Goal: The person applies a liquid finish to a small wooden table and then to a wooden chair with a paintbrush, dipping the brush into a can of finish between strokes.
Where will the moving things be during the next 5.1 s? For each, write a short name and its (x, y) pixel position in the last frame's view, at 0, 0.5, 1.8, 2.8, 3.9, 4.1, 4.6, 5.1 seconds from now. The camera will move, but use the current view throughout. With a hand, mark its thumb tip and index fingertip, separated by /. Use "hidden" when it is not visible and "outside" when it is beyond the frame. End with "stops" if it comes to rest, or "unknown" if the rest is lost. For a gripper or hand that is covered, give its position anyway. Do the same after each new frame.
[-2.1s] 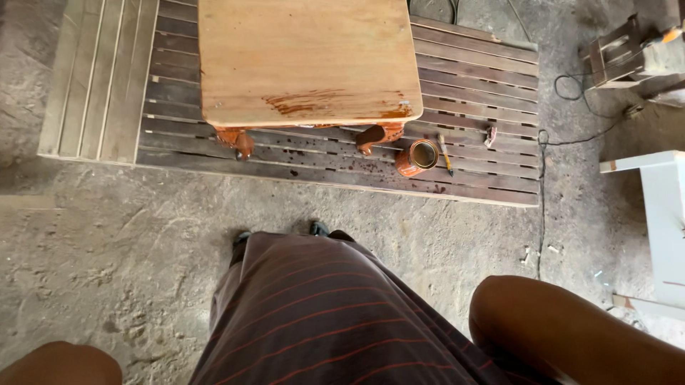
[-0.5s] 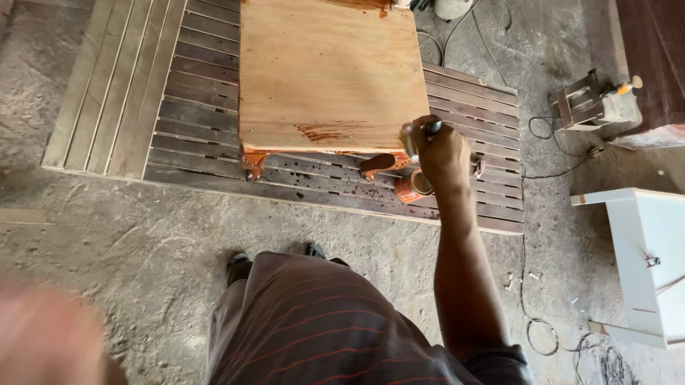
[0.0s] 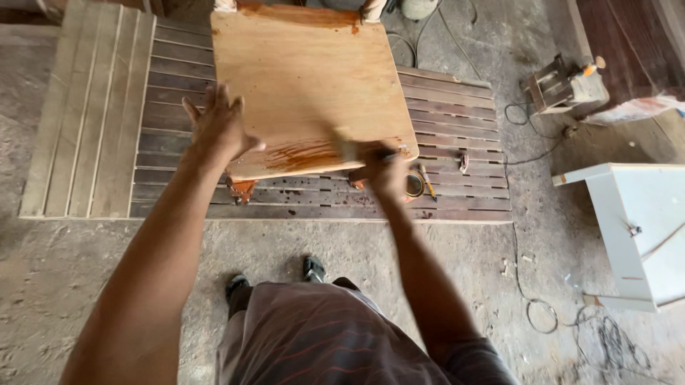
wide paintbrush with orange and black handle: (362, 151) (402, 144) (413, 182) (312, 186) (304, 178) (258, 196) (329, 178) (396, 195)
left hand: (260, 140)/(236, 93) (265, 144)/(242, 111) (266, 142)/(241, 113) (267, 109)/(257, 104) (272, 91)/(243, 127) (279, 102)/(248, 127) (280, 113)/(241, 129) (205, 199)/(195, 193)
right hand: (362, 147)/(360, 150) (393, 141)/(392, 145) (403, 184)/(401, 183) (305, 202)/(301, 198) (298, 196)/(300, 201) (268, 220)/(270, 224) (322, 193)/(318, 187) (396, 209)/(396, 200)

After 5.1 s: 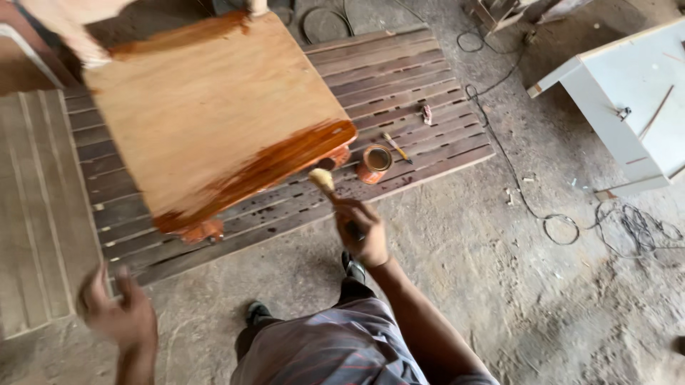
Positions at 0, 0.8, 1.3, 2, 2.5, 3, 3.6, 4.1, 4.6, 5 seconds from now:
orange can of wood finish: (375, 164) (380, 169) (389, 157) (408, 161) (154, 343) outside (42, 363) outside (26, 321) (65, 313)
wide paintbrush with orange and black handle: (336, 199) (408, 154) (407, 151) (491, 128) (214, 176) (247, 179) (239, 188) (312, 206) (286, 215) (326, 192)
left hand: (138, 266)/(124, 263) (395, 187)/(361, 163) (403, 168)/(373, 145) (435, 179)/(376, 140) (219, 336)/(73, 361) (135, 379)/outside (120, 353)/outside (32, 353)/outside (53, 356)/outside (92, 342)/outside
right hand: (340, 214)/(337, 205) (404, 151)/(407, 152) (401, 151)/(404, 151) (515, 124)/(516, 130) (229, 166)/(233, 164) (242, 176)/(249, 180) (234, 190)/(240, 188) (318, 205)/(317, 203) (285, 224)/(282, 223) (326, 200)/(323, 199)

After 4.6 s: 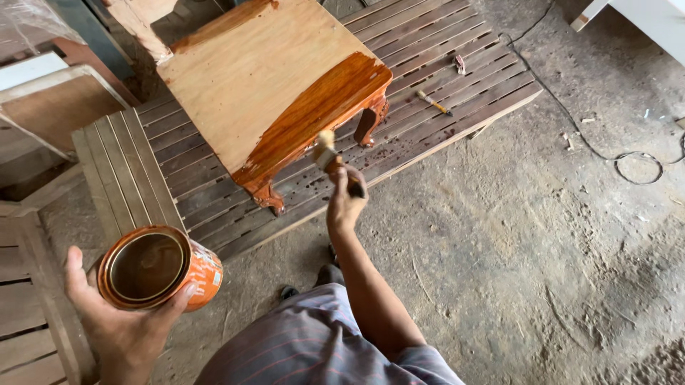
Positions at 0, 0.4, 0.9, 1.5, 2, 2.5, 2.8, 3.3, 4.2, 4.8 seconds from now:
orange can of wood finish: (158, 269) (183, 263) (201, 262) (118, 342) (92, 360) (129, 328) (123, 331) (107, 314) (142, 249) (137, 230)
wide paintbrush with orange and black handle: (335, 165) (368, 135) (367, 88) (217, 165) (210, 159) (182, 106) (149, 82) (153, 92) (181, 86) (173, 73)
left hand: (184, 291)/(75, 254) (207, 280)/(104, 251) (234, 277)/(128, 264) (177, 330)/(39, 354) (153, 343)/outside (184, 310)/(53, 372) (180, 303)/(42, 380) (173, 288)/(22, 361) (189, 236)/(67, 256) (191, 223)/(55, 243)
right hand: (337, 173)/(334, 174) (369, 142)/(366, 143) (361, 89)/(364, 89) (215, 164)/(217, 167) (211, 158)/(219, 162) (177, 94)/(178, 94) (155, 77)/(153, 74) (162, 94)/(165, 97) (184, 87)/(176, 91) (167, 65)/(178, 65)

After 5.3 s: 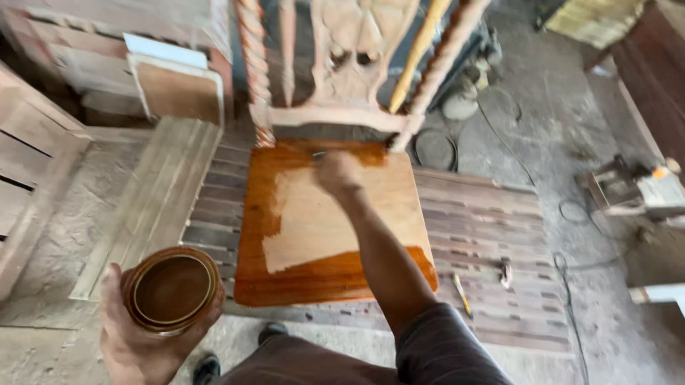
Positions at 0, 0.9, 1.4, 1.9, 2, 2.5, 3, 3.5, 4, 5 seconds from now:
orange can of wood finish: (173, 291) outside outside (353, 333) (344, 318) (238, 290) (202, 275) (172, 266) (153, 280) (166, 274)
wide paintbrush with orange and black handle: (321, 158) outside outside (454, 307) (469, 287) (324, 259) (329, 244) (327, 251) (299, 278) (439, 219)
left hand: (218, 301)/(114, 264) outside/(259, 355) outside (380, 356)/(321, 302) (372, 346)/(309, 288) (264, 325)/(209, 257) (222, 309)/(172, 239) (197, 297)/(140, 237) (183, 306)/(120, 252) (196, 302)/(129, 244)
right hand: (341, 160)/(348, 160) (341, 379)/(348, 377) (364, 384)/(368, 383) (484, 302)/(477, 297) (501, 284)/(495, 285) (335, 261)/(339, 261) (333, 249)/(338, 251) (326, 254)/(326, 255) (296, 274)/(304, 276) (424, 211)/(426, 221)

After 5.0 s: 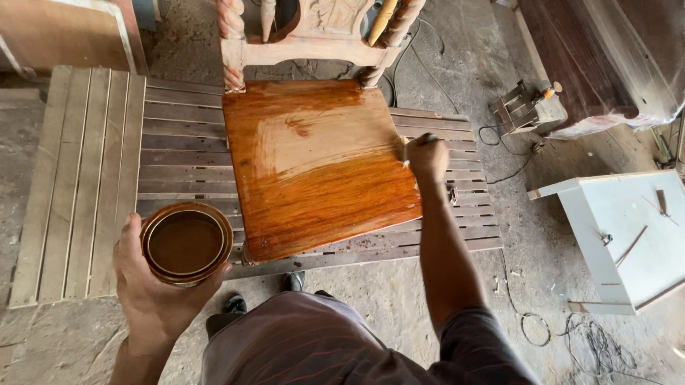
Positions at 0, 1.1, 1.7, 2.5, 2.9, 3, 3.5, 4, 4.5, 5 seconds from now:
orange can of wood finish: (186, 244) (175, 241) (138, 242) (147, 235) (164, 232) (170, 228) (197, 226) (200, 219) (218, 215) (220, 216)
wide paintbrush with orange and black handle: (413, 145) (383, 125) (361, 111) (294, 100) (350, 108) (323, 123) (321, 99) (367, 83) (355, 103) (380, 122)
left hand: (226, 265)/(133, 218) (218, 260)/(116, 219) (189, 253)/(58, 229) (196, 251)/(70, 222) (211, 247)/(97, 211) (217, 245)/(106, 207) (235, 247)/(134, 200) (241, 243)/(138, 197) (256, 239)/(164, 189) (259, 242)/(169, 191)
right hand: (400, 140)/(400, 149) (377, 115)/(375, 127) (351, 103)/(354, 114) (288, 105)/(294, 108) (336, 110)/(340, 125) (319, 125)/(320, 133) (316, 98)/(324, 103) (356, 86)/(367, 94) (346, 107)/(356, 115) (363, 122)/(375, 141)

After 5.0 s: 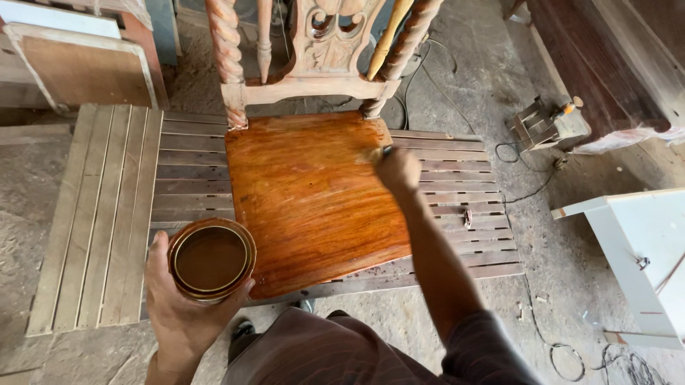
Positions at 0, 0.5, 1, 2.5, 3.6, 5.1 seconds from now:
orange can of wood finish: (211, 259) (214, 282) (226, 302) (367, 273) (225, 291) (438, 268)
wide paintbrush with orange and black handle: (381, 154) (375, 174) (378, 148) (380, 144) (318, 176) (494, 255)
left hand: (250, 284)/(161, 236) (248, 305)/(162, 255) (268, 319)/(173, 280) (388, 281)/(331, 264) (264, 307)/(161, 277) (446, 283)/(420, 242)
right hand: (364, 154)/(376, 173) (362, 178)/(374, 182) (369, 161)/(370, 159) (385, 151)/(388, 155) (318, 175)/(321, 183) (491, 256)/(493, 251)

